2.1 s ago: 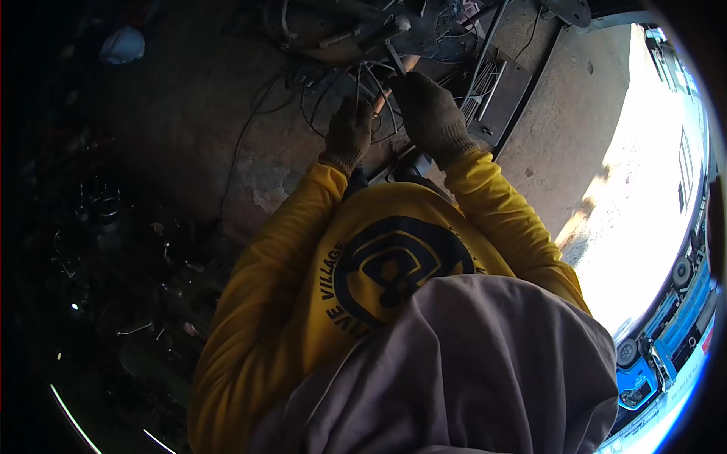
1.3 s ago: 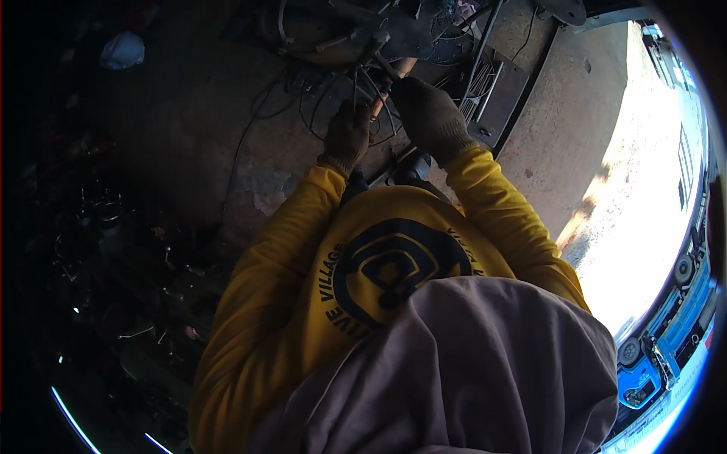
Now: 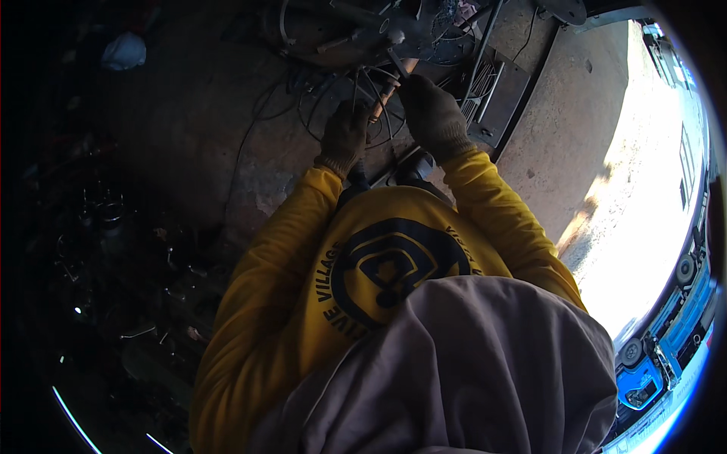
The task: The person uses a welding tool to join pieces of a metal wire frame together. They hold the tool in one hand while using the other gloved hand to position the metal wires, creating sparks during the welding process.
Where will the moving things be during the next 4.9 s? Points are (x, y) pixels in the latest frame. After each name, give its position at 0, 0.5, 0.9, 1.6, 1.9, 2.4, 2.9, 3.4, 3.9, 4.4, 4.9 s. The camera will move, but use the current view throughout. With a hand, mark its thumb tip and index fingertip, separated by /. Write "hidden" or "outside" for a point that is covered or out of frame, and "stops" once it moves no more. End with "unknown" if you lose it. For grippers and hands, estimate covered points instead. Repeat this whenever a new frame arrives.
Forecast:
domed metal wire frame: (353, 93) (376, 105) (376, 90) (374, 90) (370, 94) (329, 104) stops
metal chipping hammer: (393, 54) (445, 82) (469, 74) (460, 70) (453, 72) (451, 100) (413, 102) (389, 80) (376, 85) (365, 85) (367, 81)
left hand: (367, 125)/(364, 112) (364, 138)/(366, 120) (419, 167)/(378, 103) (407, 161)/(364, 101) (406, 158)/(366, 104) (354, 135)/(328, 103) (362, 121)/(325, 100) (366, 121)/(332, 103) (368, 123)/(331, 97) (365, 122)/(341, 87) (367, 120)/(336, 97)
right hand: (403, 100)/(404, 88) (434, 116)/(427, 107) (449, 107)/(431, 101) (440, 112)/(429, 92) (436, 113)/(428, 91) (441, 127)/(433, 125) (412, 134)/(417, 135) (395, 110)/(399, 100) (393, 107)/(394, 90) (390, 116)/(391, 107) (391, 115)/(392, 103)

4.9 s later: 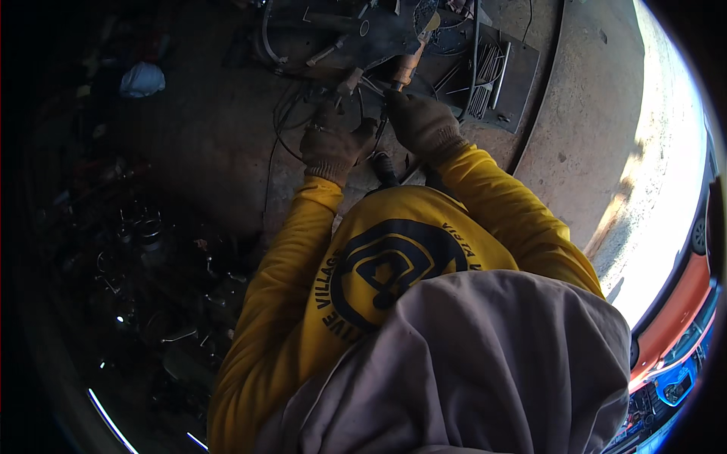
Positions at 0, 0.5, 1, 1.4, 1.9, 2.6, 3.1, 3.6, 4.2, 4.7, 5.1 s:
metal chipping hammer: (363, 84) (356, 94) (344, 105) (359, 81) (350, 91) (367, 84) (368, 83) (368, 82) (428, 72) (423, 87) (420, 89)
left hand: (372, 122)/(339, 104) (376, 123)/(331, 106) (370, 119)/(332, 97) (373, 121)/(338, 96) (370, 121)/(333, 100) (369, 123)/(333, 109) (371, 123)/(336, 106) (371, 121)/(332, 102) (368, 141)/(328, 131) (382, 149)/(320, 114) (392, 159)/(324, 114)
right hand: (393, 114)/(393, 102) (384, 118)/(384, 105) (382, 119)/(381, 105) (387, 110)/(387, 97) (382, 116)/(384, 105) (390, 115)/(395, 105) (389, 115)/(396, 107) (389, 116)/(396, 108) (421, 107)/(420, 97) (417, 124)/(401, 117) (417, 125)/(400, 125)

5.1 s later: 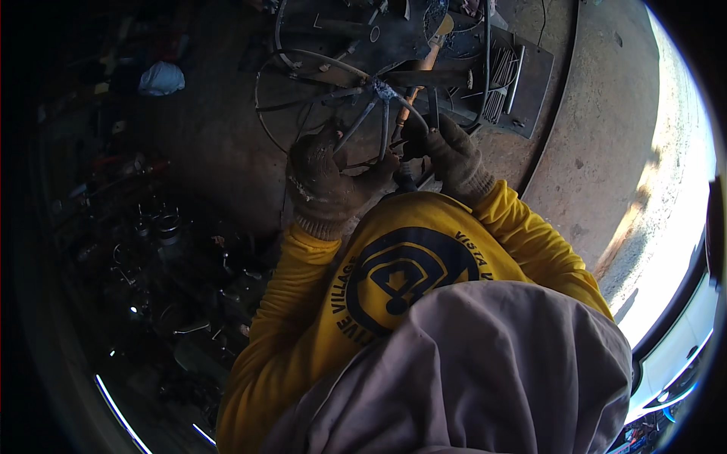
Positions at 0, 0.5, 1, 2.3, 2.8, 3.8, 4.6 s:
domed metal wire frame: (346, 108) (349, 99) (343, 110) (351, 117) (364, 119) stops
metal chipping hammer: (432, 93) (423, 96) (424, 93) (405, 82) (406, 85) (390, 73) (385, 73)
left hand: (402, 163)/(335, 118) (391, 145)/(330, 101) (382, 155)/(330, 129) (377, 139)/(340, 114) (397, 142)/(352, 120) (404, 134)/(359, 112) (401, 133)/(352, 112)
right hand: (428, 129)/(412, 129) (420, 133)/(403, 132) (419, 130)/(405, 130) (415, 116)/(418, 112) (422, 124)/(416, 109) (424, 94)/(413, 84) (417, 94)/(411, 82)

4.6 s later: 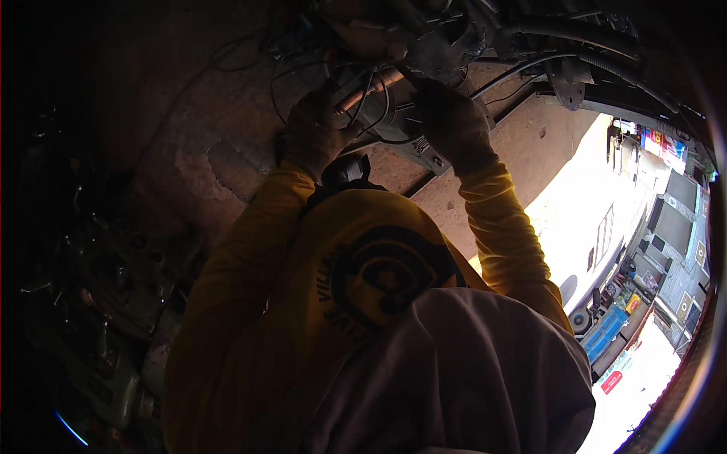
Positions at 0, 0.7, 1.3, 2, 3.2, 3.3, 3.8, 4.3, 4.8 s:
metal chipping hammer: (401, 66) (391, 71) (417, 68) (393, 80) (386, 68) (391, 67) (384, 76) (447, 90) (424, 86)
right hand: (417, 102)/(417, 88) (409, 110)/(407, 96) (417, 101)/(416, 92) (400, 106)/(403, 101) (401, 105)/(398, 96) (402, 104)/(399, 95) (398, 109)/(394, 100) (431, 130)/(429, 118) (416, 128)/(410, 114)

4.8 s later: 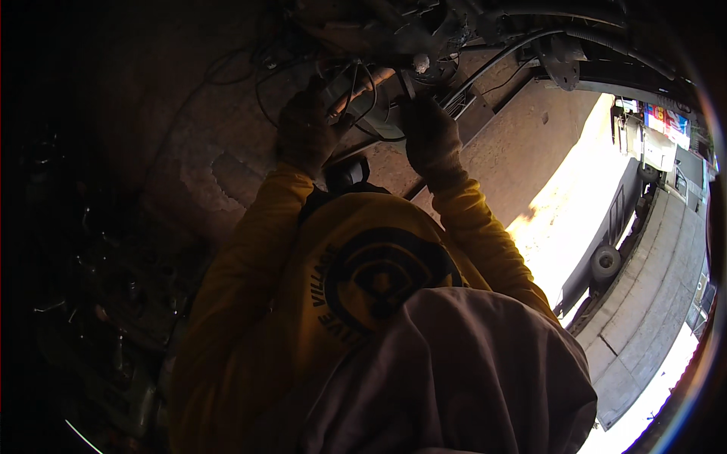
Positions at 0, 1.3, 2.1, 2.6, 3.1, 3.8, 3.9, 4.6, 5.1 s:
domed metal wire frame: (321, 93) (325, 92) (322, 90) (327, 88) (340, 93) (382, 82) (389, 80) (394, 54) (380, 52)
metal chipping hammer: (406, 75) (391, 45) (398, 84) (407, 86) (458, 146) (456, 139) stops
left hand: (351, 117)/(323, 77) (357, 112)/(331, 77) (357, 111)/(333, 77) (353, 115)/(322, 77) (352, 137)/(319, 83) (367, 146)/(378, 86) (372, 146)/(387, 85) (393, 141)/(419, 72) (370, 156)/(393, 88)
right hand: (406, 119)/(397, 105) (397, 105)/(391, 84) (392, 112)/(393, 105) (402, 118)/(401, 108) (437, 158)/(436, 159) (444, 144)/(446, 144) (436, 145)/(437, 137) (385, 139)/(377, 115) (359, 140)/(358, 116)

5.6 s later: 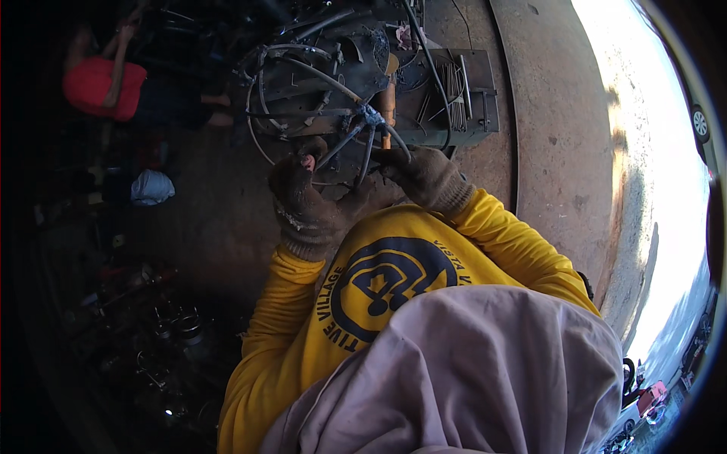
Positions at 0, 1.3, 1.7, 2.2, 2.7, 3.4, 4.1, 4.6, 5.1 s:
domed metal wire frame: (329, 119) (396, 130) (373, 135) (374, 113) (374, 113) (378, 110) (346, 135) (317, 160) (349, 154)
left hand: (372, 180)/(311, 151) (374, 179)/(342, 112) (362, 193)/(338, 116) (395, 188)/(335, 135) (413, 168)/(356, 133) (423, 156)/(370, 133) (380, 156)/(316, 145) (373, 162)/(310, 151) (381, 162)/(348, 153)
right hand: (388, 172)/(377, 156) (390, 241)/(383, 219) (392, 238)/(387, 212) (424, 197)/(421, 177) (458, 153)/(452, 143) (464, 115)/(455, 110) outside outside (528, 16)/(507, 7)

